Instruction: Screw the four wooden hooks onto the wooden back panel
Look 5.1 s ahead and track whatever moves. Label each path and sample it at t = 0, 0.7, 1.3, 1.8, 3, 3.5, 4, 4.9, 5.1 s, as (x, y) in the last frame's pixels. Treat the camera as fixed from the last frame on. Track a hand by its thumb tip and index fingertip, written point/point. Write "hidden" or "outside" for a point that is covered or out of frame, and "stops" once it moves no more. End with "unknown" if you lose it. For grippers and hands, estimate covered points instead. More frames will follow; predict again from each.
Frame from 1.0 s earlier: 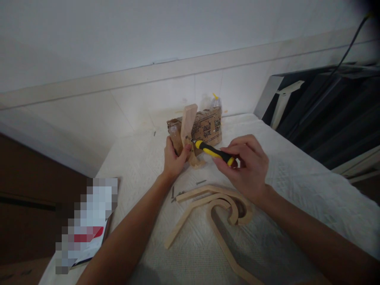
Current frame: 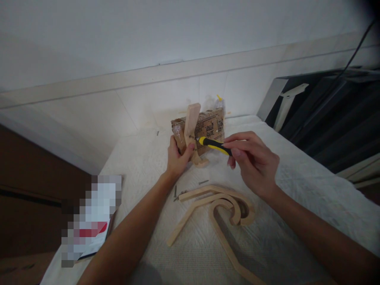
yellow and black screwdriver: (214, 144) (213, 151) (210, 151) (214, 150) (219, 150) (221, 149) (215, 153) (214, 157) (213, 156)
left hand: (193, 144)/(184, 140) (193, 145)/(184, 139) (192, 143)/(184, 139) (192, 143)/(183, 139) (190, 139)/(183, 137) (187, 139)/(182, 138) (182, 138)/(181, 141) stops
right hand: (229, 153)/(223, 149) (219, 159)/(219, 160) (212, 164)/(213, 156) (213, 157)/(215, 151) (222, 148)/(221, 152) (224, 147)/(224, 152) (218, 155)/(217, 156) (215, 158)/(215, 161) (216, 156)/(214, 155)

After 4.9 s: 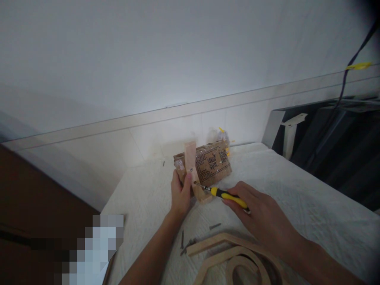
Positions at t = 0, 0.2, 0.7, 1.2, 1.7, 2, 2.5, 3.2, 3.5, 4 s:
right hand: (227, 198)/(227, 200) (227, 194)/(225, 192) (226, 195)/(225, 194) (226, 199)/(226, 195) (225, 198)/(227, 194) (225, 198)/(229, 203) (226, 198)/(228, 197) (228, 199)/(231, 199) (226, 201)/(226, 196) (226, 201)/(226, 194)

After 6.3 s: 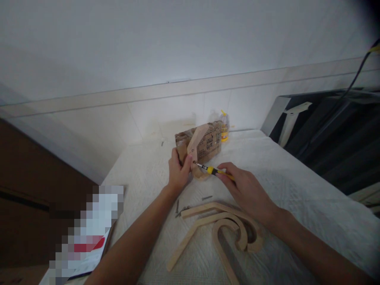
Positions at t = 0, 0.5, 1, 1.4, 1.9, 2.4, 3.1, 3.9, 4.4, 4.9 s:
right hand: (218, 175)/(218, 174) (218, 174)/(217, 173) (218, 175)/(220, 175) (218, 178)/(218, 173) (218, 178)/(217, 173) (219, 177)/(220, 171) (223, 178)/(223, 172) (226, 175)/(219, 170) (221, 175)/(221, 164) (221, 175)/(222, 160)

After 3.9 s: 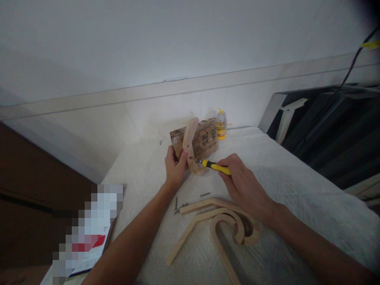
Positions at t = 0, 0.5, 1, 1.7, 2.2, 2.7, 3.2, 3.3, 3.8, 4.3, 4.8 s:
right hand: (223, 171)/(216, 166) (219, 171)/(218, 160) (218, 171)/(219, 156) (216, 173)/(217, 168) (220, 176)/(217, 174) (213, 176)/(218, 175) (220, 172)/(222, 171) (219, 171)/(222, 170) (217, 174)/(221, 173) (220, 169)/(224, 171) (218, 173)/(218, 172)

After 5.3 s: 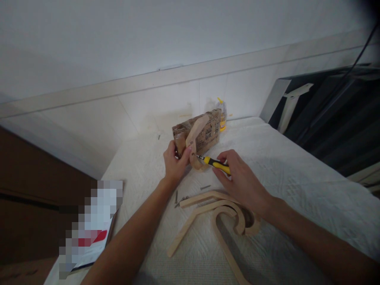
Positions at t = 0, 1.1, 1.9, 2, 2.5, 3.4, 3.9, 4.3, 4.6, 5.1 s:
yellow and black screwdriver: (214, 163) (215, 162) (214, 161) (215, 163) (215, 162) (214, 165) (213, 170) (215, 164) (229, 157) (229, 157)
brown printed cardboard-wrapped panel: (200, 133) (198, 133) (198, 133) (199, 133) (197, 133) (199, 135) (203, 134) (196, 133) (191, 136) (191, 136)
curved wooden hook: (191, 141) (190, 141) (189, 141) (191, 141) (190, 141) (191, 143) (193, 147) (184, 140) (177, 138) (176, 138)
curved wooden hook: (222, 241) (222, 241) (222, 241) (222, 241) (222, 241) (222, 241) (222, 241) (222, 241) (222, 241) (198, 230)
left hand: (190, 146)/(182, 151) (190, 147)/(182, 150) (190, 146)/(182, 150) (190, 147)/(182, 151) (190, 147)/(182, 150) (191, 148)/(183, 151) (194, 151)/(184, 144) (187, 143)/(182, 141) (182, 141)/(177, 141) (180, 140)/(177, 139)
right hand: (217, 167)/(216, 163) (216, 167)/(215, 162) (217, 162)/(215, 161) (214, 166)/(213, 162) (216, 165)/(216, 160) (214, 166)/(213, 163) (212, 164)/(211, 162) (216, 168)/(214, 162) (217, 196)/(208, 197) (206, 211)/(212, 214)

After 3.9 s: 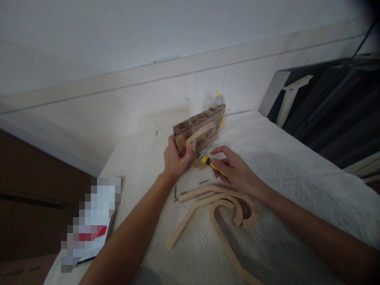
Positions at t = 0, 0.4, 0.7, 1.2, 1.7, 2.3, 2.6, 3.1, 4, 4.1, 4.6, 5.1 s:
yellow and black screwdriver: (211, 164) (214, 158) (227, 151) stops
brown printed cardboard-wrapped panel: (201, 128) (194, 127) (189, 131) (189, 131) (194, 136) stops
curved wooden hook: (191, 142) (182, 135) (175, 133) (174, 133) (176, 135) (175, 137) (175, 139) (173, 137) stops
curved wooden hook: (222, 237) (222, 237) (222, 237) (197, 223) (204, 128) (206, 129) (204, 129) (193, 130) (188, 133) (185, 136) stops
left hand: (192, 146)/(182, 139) (185, 138)/(179, 136) (179, 136)/(175, 137) (178, 135)/(175, 135) (180, 137)/(178, 135) (181, 136)/(176, 134) (184, 139)/(178, 135) (182, 137)/(178, 135) (182, 138)/(178, 136) (182, 138)/(179, 137) (187, 144)/(182, 136) (188, 144)/(182, 137)
right hand: (210, 159)/(210, 157) (214, 163)/(212, 156) (216, 189)/(206, 191) (205, 204)/(211, 207) (198, 150)/(201, 145) (201, 147)/(212, 143) (200, 150)/(209, 148) (204, 154)/(199, 145) (195, 163)/(196, 161) (194, 165)/(196, 162) (193, 169)/(197, 166) (192, 171)/(200, 168)

